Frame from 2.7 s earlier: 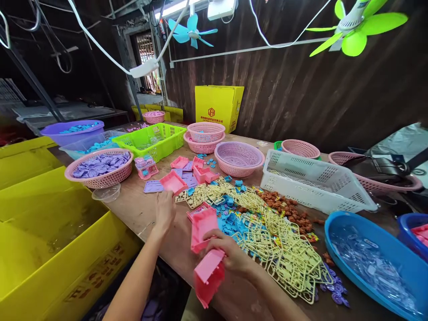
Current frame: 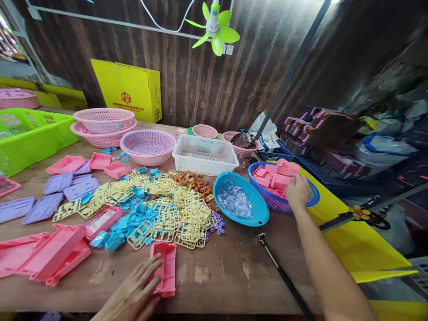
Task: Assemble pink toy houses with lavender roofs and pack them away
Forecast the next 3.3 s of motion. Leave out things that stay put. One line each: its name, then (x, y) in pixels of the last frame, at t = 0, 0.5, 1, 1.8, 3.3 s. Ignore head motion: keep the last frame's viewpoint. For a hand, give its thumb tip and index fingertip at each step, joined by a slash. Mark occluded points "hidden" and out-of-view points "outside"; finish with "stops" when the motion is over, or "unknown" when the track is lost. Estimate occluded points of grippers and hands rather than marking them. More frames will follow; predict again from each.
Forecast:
pink toy house shell: (163, 267) (140, 281) (137, 281) (165, 291) (146, 305)
narrow pink toy house half: (292, 183) (224, 248) (214, 256) (196, 270) (196, 274)
left hand: (152, 295)/(165, 279) (168, 279)/(174, 251) (146, 289)/(152, 293) (184, 313)/(184, 238) (180, 277)/(182, 228)
right hand: (290, 179)/(283, 177) (204, 279)/(199, 282) unknown

